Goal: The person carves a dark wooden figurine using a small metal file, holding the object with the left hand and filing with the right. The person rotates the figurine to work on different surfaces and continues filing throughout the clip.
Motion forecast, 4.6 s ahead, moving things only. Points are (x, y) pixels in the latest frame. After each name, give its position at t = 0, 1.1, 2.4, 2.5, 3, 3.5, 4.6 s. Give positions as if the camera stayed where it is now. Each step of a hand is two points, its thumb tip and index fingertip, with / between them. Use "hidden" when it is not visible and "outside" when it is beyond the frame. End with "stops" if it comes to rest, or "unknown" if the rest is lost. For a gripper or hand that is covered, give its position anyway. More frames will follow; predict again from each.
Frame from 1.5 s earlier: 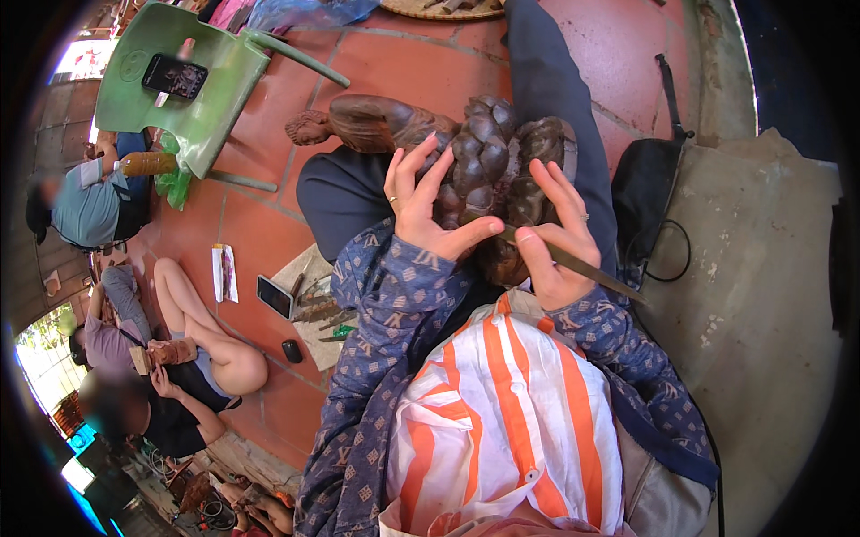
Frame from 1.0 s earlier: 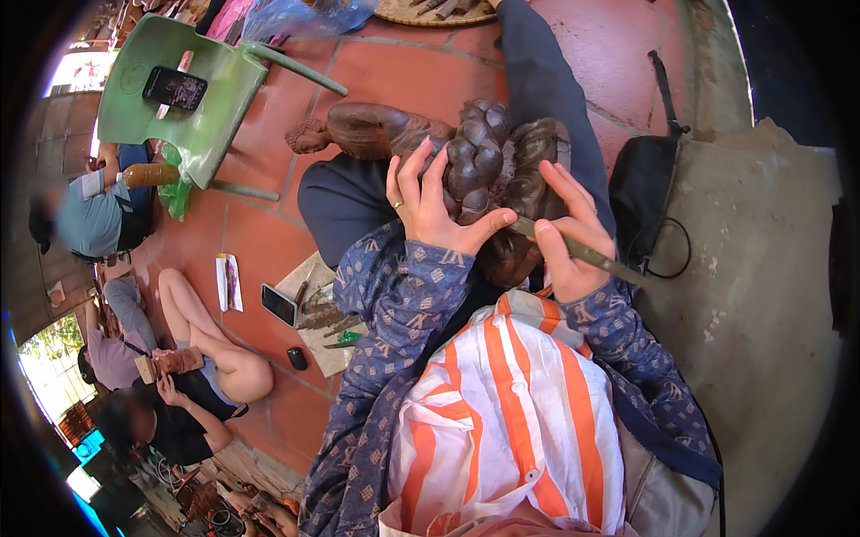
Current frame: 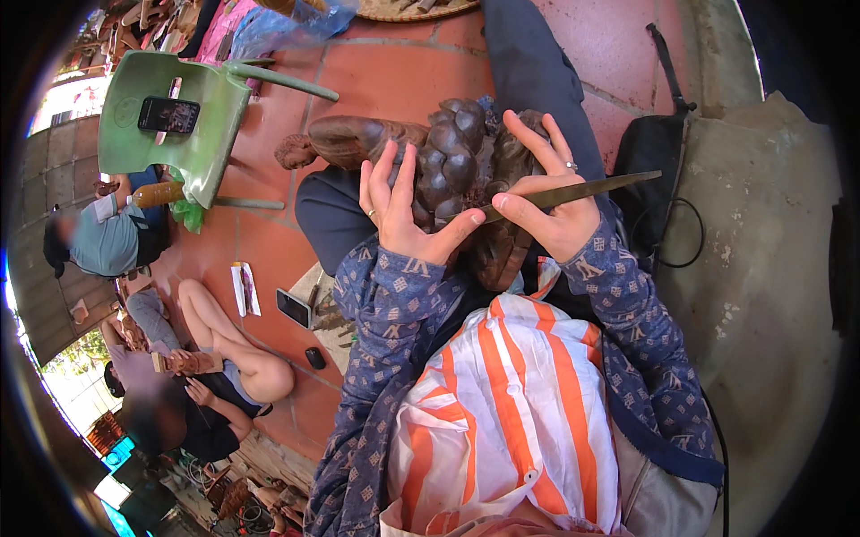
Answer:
flat tapered metal file: (567, 193) (563, 172) (566, 166) (559, 162) (555, 165) (559, 160) (552, 222)
left hand: (484, 221)/(410, 148) (485, 206)/(422, 144) (490, 203)/(423, 142) (489, 207)/(424, 142) (491, 209)/(424, 146) (490, 207)/(424, 145) (471, 221)/(385, 155)
right hand: (501, 206)/(504, 203) (511, 180)/(514, 183) (510, 174)/(514, 181) (510, 175)/(514, 183) (506, 174)/(510, 184) (509, 170)/(512, 183) (514, 216)/(514, 216)

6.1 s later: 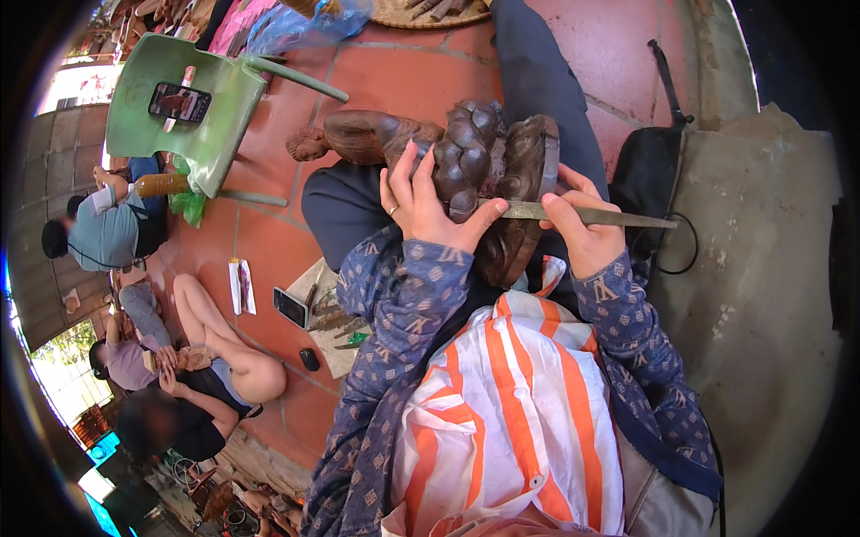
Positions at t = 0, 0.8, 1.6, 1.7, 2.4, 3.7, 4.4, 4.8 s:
flat tapered metal file: (578, 215) (558, 210) (561, 202) (564, 201) (637, 200) (537, 268) (525, 279) (541, 269)
left hand: (499, 205)/(433, 149) (493, 215)/(432, 150) (488, 200)/(432, 149) (485, 198)/(430, 150) (407, 208)/(371, 164) (502, 232)/(437, 149) (484, 251)/(438, 154) (488, 239)/(445, 153)
right hand: (544, 199)/(538, 215) (528, 198)/(525, 210) (538, 187)/(531, 205) (537, 188)/(532, 205) (642, 183)/(616, 180) (524, 272)/(522, 264) (523, 272)/(519, 264) (533, 263)/(525, 259)

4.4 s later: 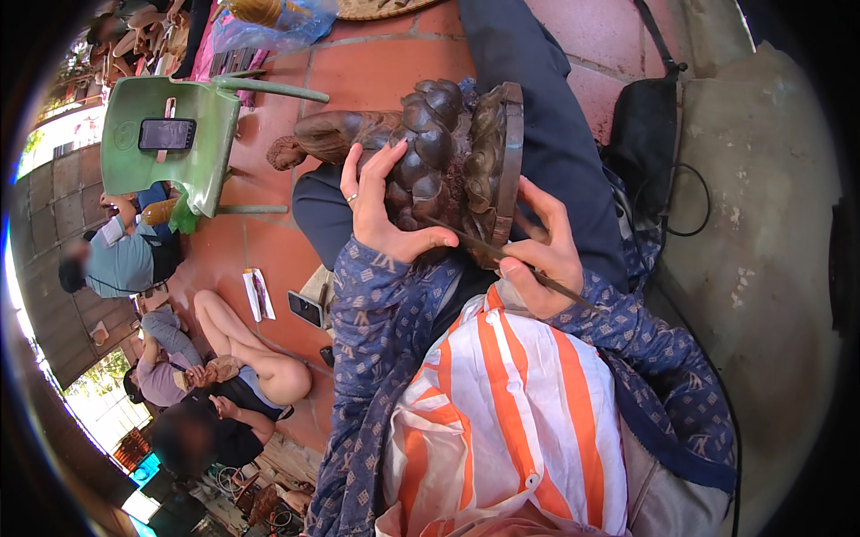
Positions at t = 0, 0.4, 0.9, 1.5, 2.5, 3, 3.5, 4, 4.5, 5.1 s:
dark wooden Buddha figurine: (427, 153) (426, 153) (419, 162) (432, 165) (420, 155) (422, 157) (431, 160) (410, 179) (407, 208) (417, 191)
flat tapered metal file: (511, 262) (526, 249) (582, 198) (649, 135) (645, 160) (628, 166) (597, 158) (459, 68) (299, 152) (302, 139)
left hand: (466, 237)/(400, 146) (469, 224)/(406, 144) (405, 185)/(347, 154) (396, 210)/(362, 183) (438, 192)/(355, 144) (427, 218)/(356, 154) (451, 224)/(346, 158) (419, 216)/(338, 166) (300, 173)/(284, 163) (284, 153)/(266, 146)
right hand: (507, 255)/(502, 247) (516, 245)/(508, 241) (600, 187)/(574, 189) (673, 124)/(657, 140) (668, 145)/(637, 139) (628, 155)/(614, 153) (576, 135)/(554, 129) (432, 140)/(435, 124) (405, 165)/(391, 149) (410, 159)/(408, 142)

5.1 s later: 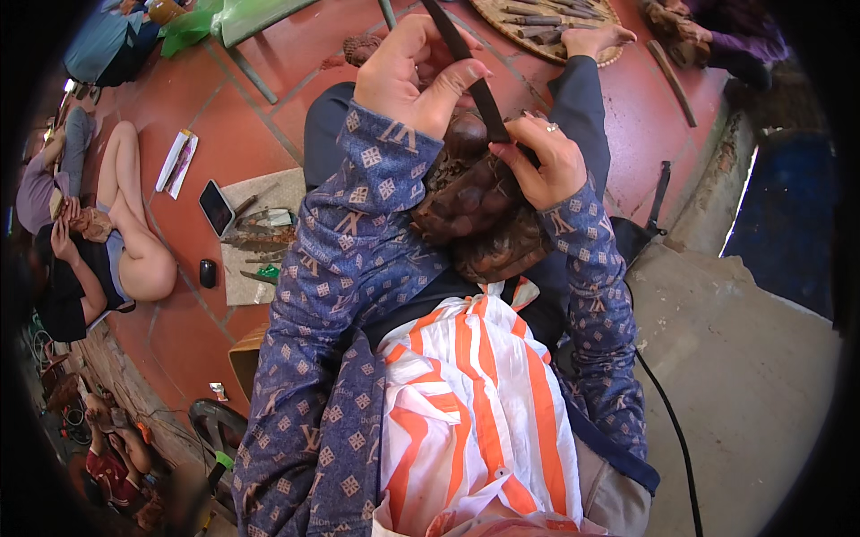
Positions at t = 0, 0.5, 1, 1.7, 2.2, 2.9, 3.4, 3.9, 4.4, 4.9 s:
flat tapered metal file: (465, 64) (452, 73) (454, 83) (513, 55) (513, 70) (512, 66) (514, 70) (545, 72) (535, 69) (525, 78)
left hand: (483, 64)/(466, 41) (464, 68)/(446, 50) (464, 73)/(447, 59) (518, 60)/(514, 38) (521, 120)/(521, 104) (517, 112)/(518, 100) (515, 124)/(519, 112) (527, 128)/(537, 115) (522, 120)/(530, 106) (517, 129)/(523, 115)
right hand: (496, 156)/(507, 143) (493, 161)/(504, 147) (493, 168)/(505, 153) (513, 141)/(525, 131) (503, 164)/(519, 158) (500, 156)/(515, 148) (498, 159)/(518, 158) (505, 162)/(525, 164) (504, 157)/(523, 159) (502, 167)/(523, 168)

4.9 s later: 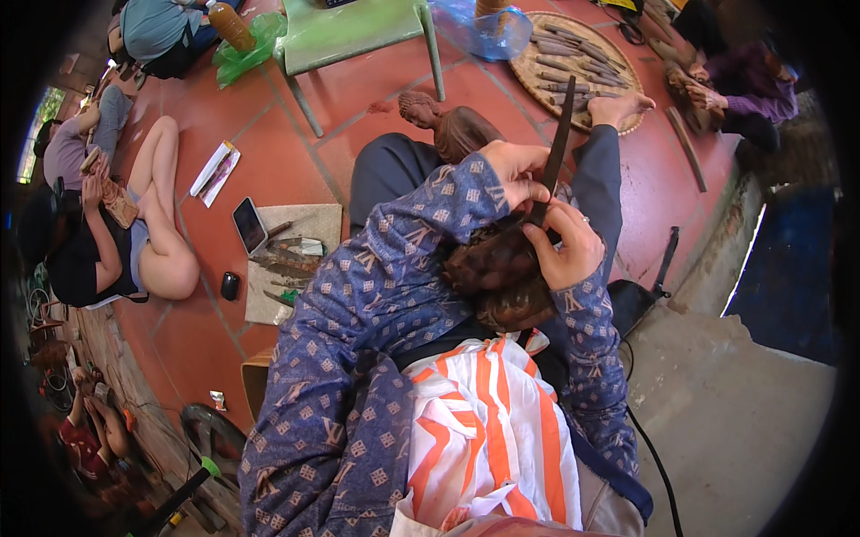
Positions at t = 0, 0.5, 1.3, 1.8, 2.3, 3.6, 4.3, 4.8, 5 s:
dark wooden Buddha figurine: (500, 244) (502, 242) (505, 246) (528, 271) (502, 243) (506, 249) (506, 249) (506, 249) (499, 244)
flat tapered metal file: (558, 150) (559, 146) (559, 142) (554, 164) (514, 136) (548, 136) (539, 139) (544, 142) (537, 126)
left hand: (547, 194)/(553, 182) (552, 188)/(558, 176) (551, 187)/(559, 168) (577, 207)/(581, 188) (530, 152)/(525, 140) (554, 159)/(553, 145) (546, 155)/(546, 143) (551, 164)/(551, 149) (547, 148)/(543, 132)
right hand: (531, 226)/(548, 228) (531, 220)/(549, 220) (533, 222)/(551, 217) (557, 231)/(567, 214) (522, 220)/(536, 208) (532, 226)/(546, 220) (531, 225)/(544, 215) (531, 233)/(545, 220) (526, 218)/(541, 211)

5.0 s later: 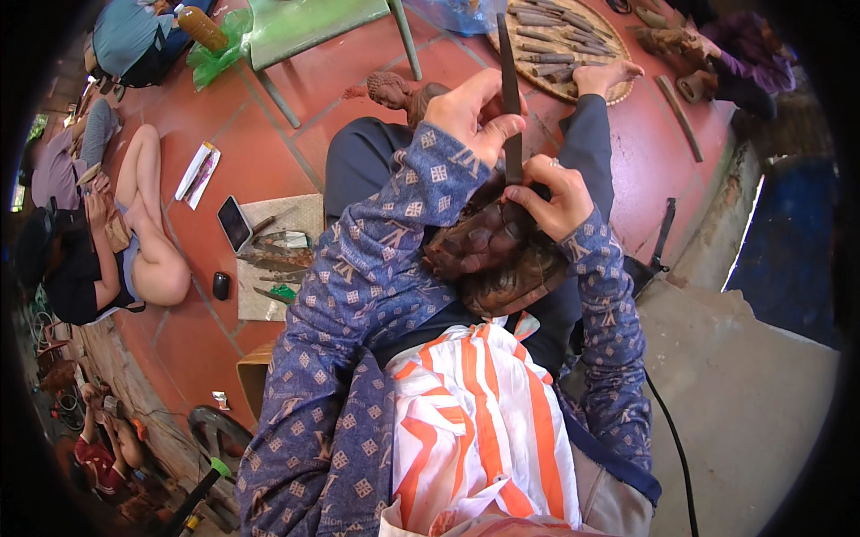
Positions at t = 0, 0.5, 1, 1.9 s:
dark wooden Buddha figurine: (484, 226) (487, 225) (486, 224) (496, 209)
flat tapered metal file: (512, 99) (500, 117) (508, 100) (636, 164)
left hand: (522, 122)/(517, 105) (518, 134)/(510, 118) (522, 120)/(516, 101) (315, 113)/(300, 100)
right hand: (508, 198)/(524, 189) (509, 209)/(521, 196) (509, 194)/(523, 184) (610, 196)/(604, 196)

